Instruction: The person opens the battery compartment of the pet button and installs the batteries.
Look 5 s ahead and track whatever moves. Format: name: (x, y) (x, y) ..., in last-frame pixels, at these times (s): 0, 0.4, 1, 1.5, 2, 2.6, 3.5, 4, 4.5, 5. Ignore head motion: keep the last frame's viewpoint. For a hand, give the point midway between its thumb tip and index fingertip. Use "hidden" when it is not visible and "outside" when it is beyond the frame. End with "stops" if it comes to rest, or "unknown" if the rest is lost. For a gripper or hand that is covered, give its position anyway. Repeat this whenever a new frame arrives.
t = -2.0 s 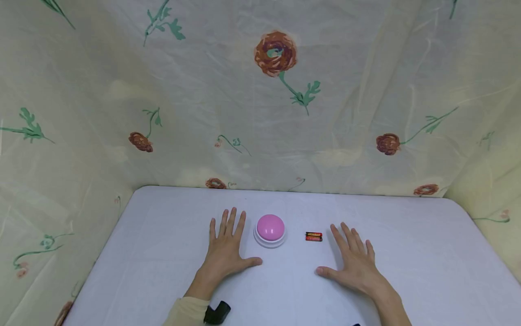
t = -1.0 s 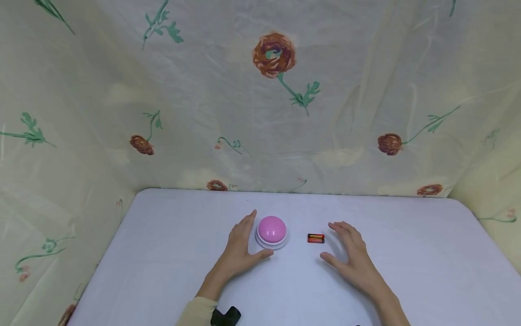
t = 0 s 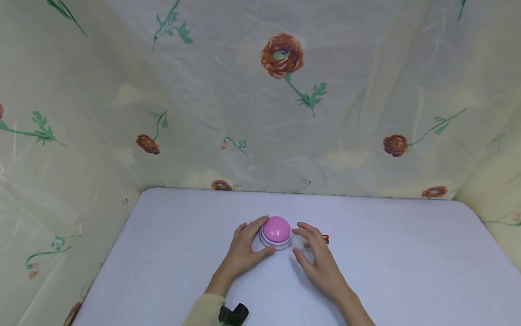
right hand: (301, 235) (298, 235) (293, 235) (290, 235) (289, 235) (289, 236) (293, 232) (294, 232) stops

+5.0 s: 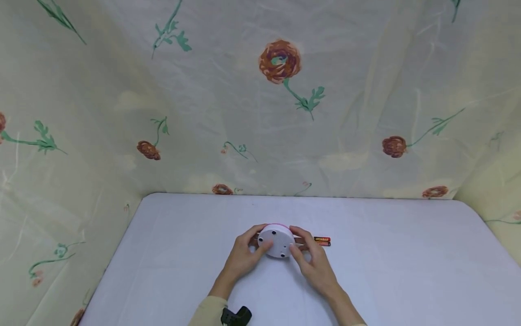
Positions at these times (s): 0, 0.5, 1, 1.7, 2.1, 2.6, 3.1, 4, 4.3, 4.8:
pink and white pet button: (276, 241) (278, 242) (280, 246) stops
left hand: (281, 229) (282, 231) (287, 236) (290, 243) stops
right hand: (298, 232) (298, 232) (301, 231) (299, 232) (298, 233) (299, 234) (298, 234) (288, 251) stops

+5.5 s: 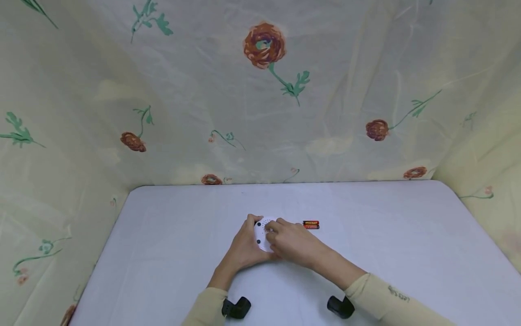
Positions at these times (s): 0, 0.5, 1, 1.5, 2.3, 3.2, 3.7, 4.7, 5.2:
white battery cover: hidden hidden hidden (271, 241) (271, 240) (272, 242) (276, 243) (287, 255) (289, 263)
right hand: (280, 237) (281, 235) (281, 234) (280, 238) (283, 239) (284, 241) (288, 242) (300, 255) (301, 263)

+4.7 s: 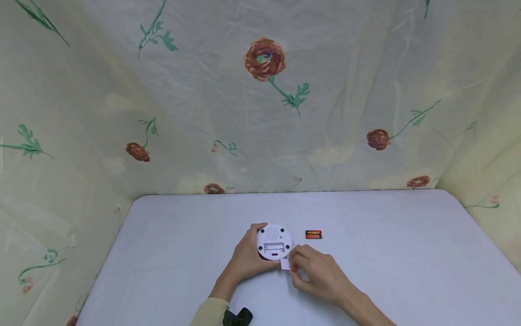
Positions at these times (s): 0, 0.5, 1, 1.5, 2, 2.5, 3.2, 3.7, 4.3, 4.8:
white battery cover: (289, 264) (291, 273) (290, 285) stops
right hand: (302, 264) (303, 272) (303, 282) (302, 282) (306, 264) (328, 234) (325, 233) stops

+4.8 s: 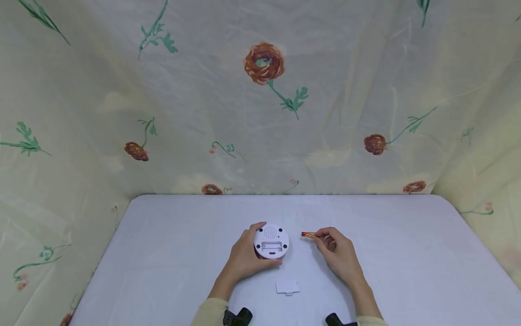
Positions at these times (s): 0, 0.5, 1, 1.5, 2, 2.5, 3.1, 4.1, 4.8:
red and black battery: (310, 235) (307, 235) (300, 237) (293, 241) (287, 243) (282, 244) (275, 245) stops
right hand: (321, 233) (318, 233) (312, 233) (306, 236) (299, 238) (294, 240) (287, 241) stops

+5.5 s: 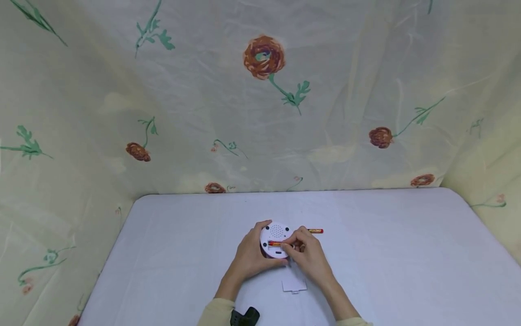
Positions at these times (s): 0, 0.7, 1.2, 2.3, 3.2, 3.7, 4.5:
right hand: (292, 240) (296, 236) (318, 225) (318, 228) (318, 226) (316, 225) (311, 224)

